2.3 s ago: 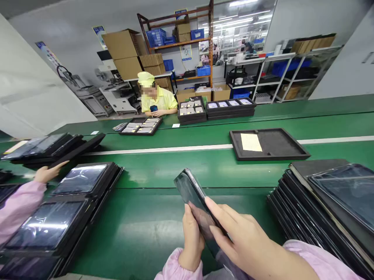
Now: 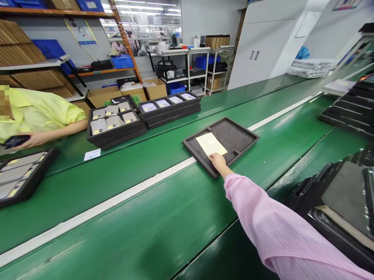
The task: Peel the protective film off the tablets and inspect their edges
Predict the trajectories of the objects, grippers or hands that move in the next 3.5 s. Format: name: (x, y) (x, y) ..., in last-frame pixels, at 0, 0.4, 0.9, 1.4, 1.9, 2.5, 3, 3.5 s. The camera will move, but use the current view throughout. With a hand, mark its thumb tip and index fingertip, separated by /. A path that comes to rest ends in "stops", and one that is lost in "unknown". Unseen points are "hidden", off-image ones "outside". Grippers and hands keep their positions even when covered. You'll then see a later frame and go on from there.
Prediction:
black foam tray with yellow note: (221, 144) (218, 143) (218, 143) (229, 148) (229, 148) (229, 148) hidden hidden
right hand: (208, 159)/(209, 158) (209, 158)/(210, 158) (212, 152)/(213, 150) unknown

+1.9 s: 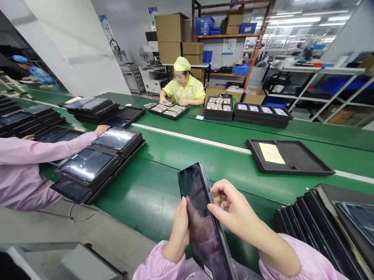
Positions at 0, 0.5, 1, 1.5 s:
dark tablet: (205, 222) (203, 243) (196, 256) outside
left hand: (185, 196)/(194, 199) (180, 212)/(191, 208) (155, 259)/(167, 250) outside
right hand: (213, 206)/(211, 198) (212, 227)/(207, 217) (204, 261)/(197, 235) unknown

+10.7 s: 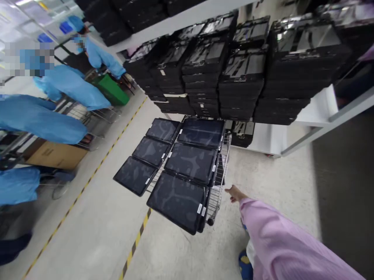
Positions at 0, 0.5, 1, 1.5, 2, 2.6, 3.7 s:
right hand: (223, 189)/(224, 189) outside unknown

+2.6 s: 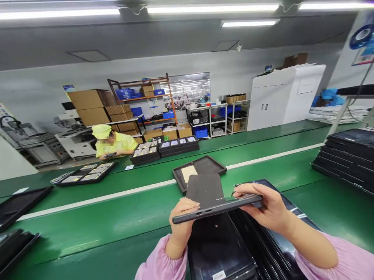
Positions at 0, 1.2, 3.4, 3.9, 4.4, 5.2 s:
dark tablet: (217, 208) (206, 222) (203, 203) (216, 205) (223, 211) (226, 221)
right hand: (246, 204)/(250, 185) (211, 181)/(204, 160) (226, 183)/(222, 177) (234, 186)/(234, 186) (239, 197)/(234, 188) (233, 204)/(228, 196)

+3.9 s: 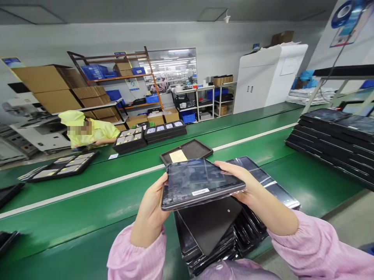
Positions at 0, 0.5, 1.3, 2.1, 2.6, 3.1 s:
dark tablet: (200, 183) (206, 187) (209, 195) (258, 198) (244, 183) (236, 174)
right hand: (216, 164)/(216, 165) (221, 174)/(217, 166) (216, 181)/(212, 174) unknown

